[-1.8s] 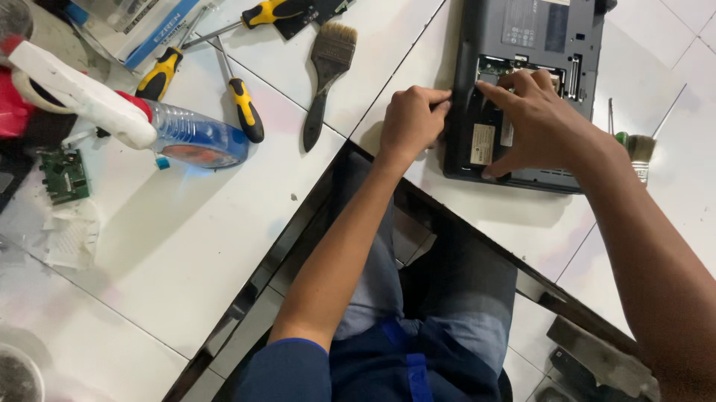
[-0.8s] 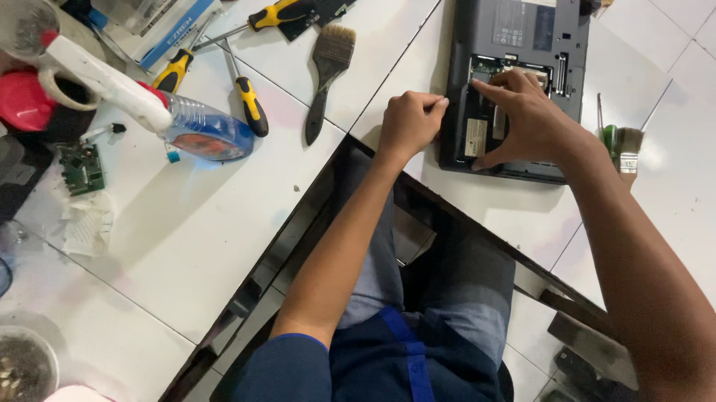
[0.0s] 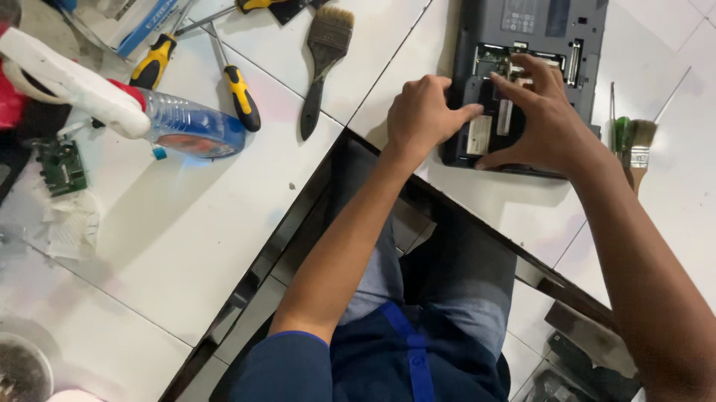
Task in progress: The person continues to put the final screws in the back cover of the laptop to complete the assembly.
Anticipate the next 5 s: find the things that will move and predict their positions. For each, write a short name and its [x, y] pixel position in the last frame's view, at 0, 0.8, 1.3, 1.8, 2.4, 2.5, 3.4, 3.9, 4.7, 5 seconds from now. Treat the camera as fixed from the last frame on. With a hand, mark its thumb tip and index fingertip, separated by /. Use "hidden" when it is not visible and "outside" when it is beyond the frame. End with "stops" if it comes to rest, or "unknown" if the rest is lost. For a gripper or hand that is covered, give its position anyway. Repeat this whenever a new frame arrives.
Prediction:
black laptop: [526, 61] [514, 80] [524, 80] [523, 88] [518, 91] [503, 80] [526, 121] [526, 119] [508, 99] [527, 107]
long thin screwdriver with yellow handle: [662, 109] [662, 109] [662, 109] [638, 166] [632, 167] [633, 165] [629, 178] [669, 193] [605, 173] [607, 170]
left hand: [484, 108]/[452, 91] [491, 107]/[483, 38] [539, 112]/[526, 55] [525, 122]/[527, 60] [535, 63]/[527, 53] [579, 54]/[562, 12] [591, 161]/[589, 137] [584, 179]/[593, 135] [536, 184]/[585, 108] [522, 217]/[580, 161]
right hand: [485, 167]/[488, 77] [580, 163]/[573, 132] [591, 160]/[587, 146] [635, 178]/[645, 165] [625, 180]/[633, 170] [628, 181]/[633, 172] [621, 185]/[638, 172] outside/[671, 190] [606, 212]/[613, 188] [602, 208]/[615, 189]

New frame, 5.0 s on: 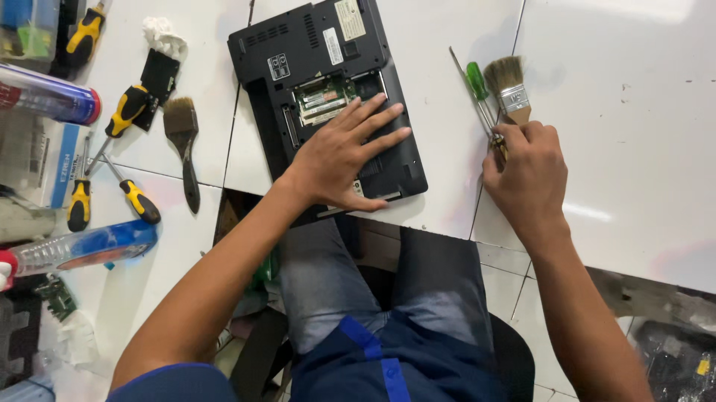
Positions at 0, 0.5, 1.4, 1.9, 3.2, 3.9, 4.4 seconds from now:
black laptop: [328, 108] [328, 107] [327, 102] [327, 108] [347, 102] [354, 92] [372, 134]
long thin screwdriver with yellow handle: [483, 114] [478, 116] [472, 121] [470, 122] [475, 130] [485, 120] [466, 115]
left hand: [391, 205]/[411, 131] [433, 184]/[401, 98] [429, 198]/[408, 106] [425, 192]/[405, 103] [408, 124]/[414, 90] [409, 99]/[405, 64] [402, 133]/[398, 99]
right hand: [498, 155]/[501, 130] [495, 151]/[494, 130] [491, 145]/[489, 131] [488, 147]/[486, 131] [494, 147]/[487, 134] [511, 127]/[505, 124] [485, 118]/[479, 111]

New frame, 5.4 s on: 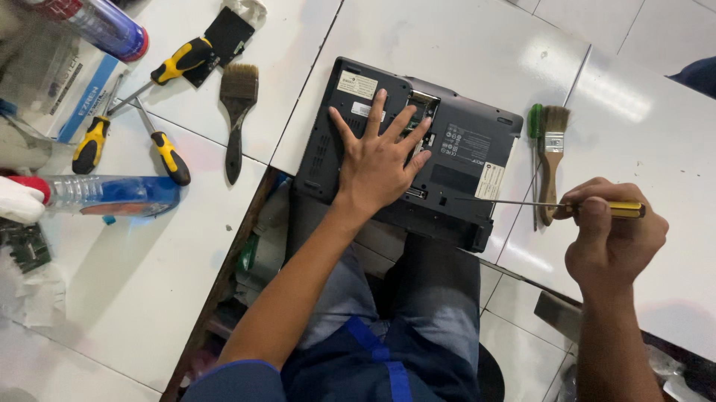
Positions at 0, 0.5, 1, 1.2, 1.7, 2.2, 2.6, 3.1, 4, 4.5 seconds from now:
long thin screwdriver with yellow handle: [554, 205] [501, 191] [477, 174] [470, 175] [431, 158] [403, 167] [397, 144] [380, 150] [373, 155] [360, 161]
left hand: [430, 154]/[431, 122] [419, 133]/[430, 107] [357, 85]/[380, 64] [356, 95]/[378, 70] [366, 103]/[387, 87] [366, 103]/[387, 85] [366, 106]/[387, 91] [371, 108]/[388, 98] [382, 111]/[394, 110] [386, 115]/[390, 115]
right hand: [596, 196]/[579, 198] [507, 186]/[502, 186] [486, 171]/[485, 175] [479, 173]/[477, 171] [441, 159]/[450, 146] [399, 171]/[405, 164] [386, 135]/[408, 134] [363, 161]/[396, 153] [364, 164]/[373, 158] [386, 157]/[380, 161]

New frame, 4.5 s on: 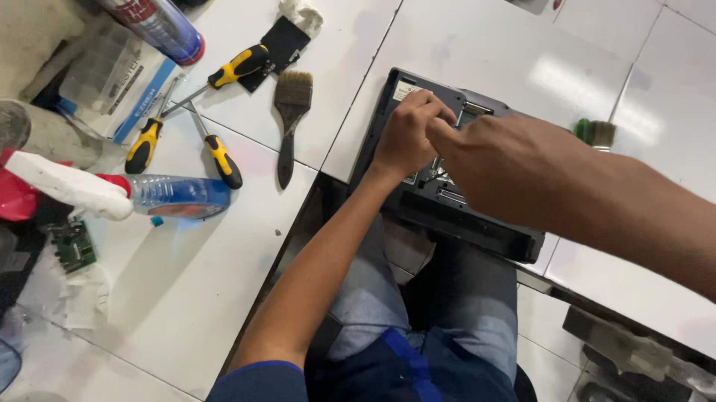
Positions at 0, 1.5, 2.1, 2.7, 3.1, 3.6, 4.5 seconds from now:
left hand: [445, 123]/[450, 124] [437, 116]/[459, 108] [443, 184]/[450, 171] [438, 178]/[438, 177] [439, 178]/[430, 183] [432, 173]/[423, 179] [445, 171]/[437, 176]
right hand: [468, 164]/[459, 168] [473, 207]/[434, 190] [466, 176]/[471, 172] [457, 182]/[445, 177] [465, 178]/[437, 163] [444, 186]/[437, 157] [445, 173]/[433, 140]

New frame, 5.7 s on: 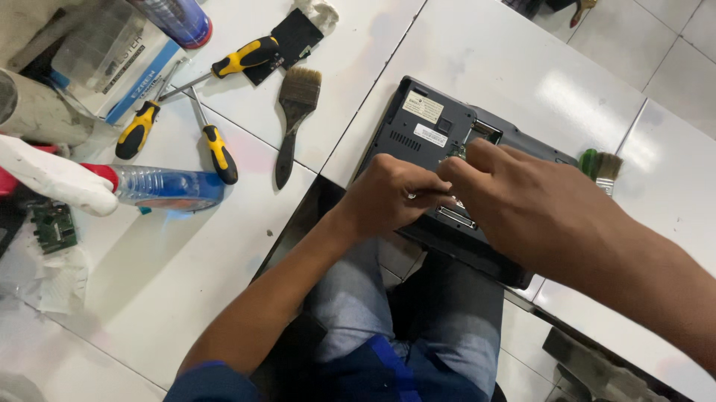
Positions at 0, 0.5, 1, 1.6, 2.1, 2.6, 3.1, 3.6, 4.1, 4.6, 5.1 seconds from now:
long thin screwdriver with yellow handle: [450, 192] [453, 191] [452, 192] [468, 194] [446, 192] [467, 193] [456, 196] [474, 198] [458, 188] [464, 190] [467, 197]
left hand: [451, 205]/[448, 189] [453, 201]/[438, 204] [458, 202]/[455, 192] [446, 201]/[464, 190] [450, 190]/[431, 195] [460, 199]/[457, 190] [457, 199]/[445, 196] [442, 204]/[467, 201] [447, 201]/[453, 202] [457, 205]/[447, 205] [453, 205]/[464, 207]
right hand: [470, 200]/[457, 187] [466, 205]/[450, 171] [460, 207]/[465, 208] [454, 217]/[453, 181] [500, 220]/[461, 200] [475, 217]/[489, 203] [491, 219]/[478, 211] [481, 228]/[463, 191] [476, 228]/[456, 189] [483, 204]/[473, 197] [464, 217]/[491, 217]

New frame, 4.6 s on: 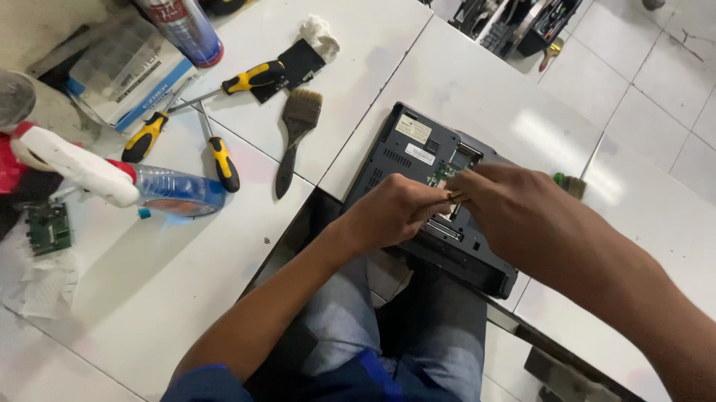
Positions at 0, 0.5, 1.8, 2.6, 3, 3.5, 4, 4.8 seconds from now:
left hand: [446, 212]/[437, 212] [443, 212]/[452, 213] [451, 201]/[454, 194] [442, 207]/[457, 196] [440, 211]/[457, 205] [437, 215]/[464, 194] [450, 215]/[453, 203] [451, 216]/[468, 192]
right hand: [469, 208]/[460, 203] [453, 219]/[476, 220] [452, 217]/[481, 215] [455, 209]/[469, 203] [454, 214]/[472, 212] [453, 211]/[477, 208] [449, 209]/[477, 211] [463, 222]/[458, 211]

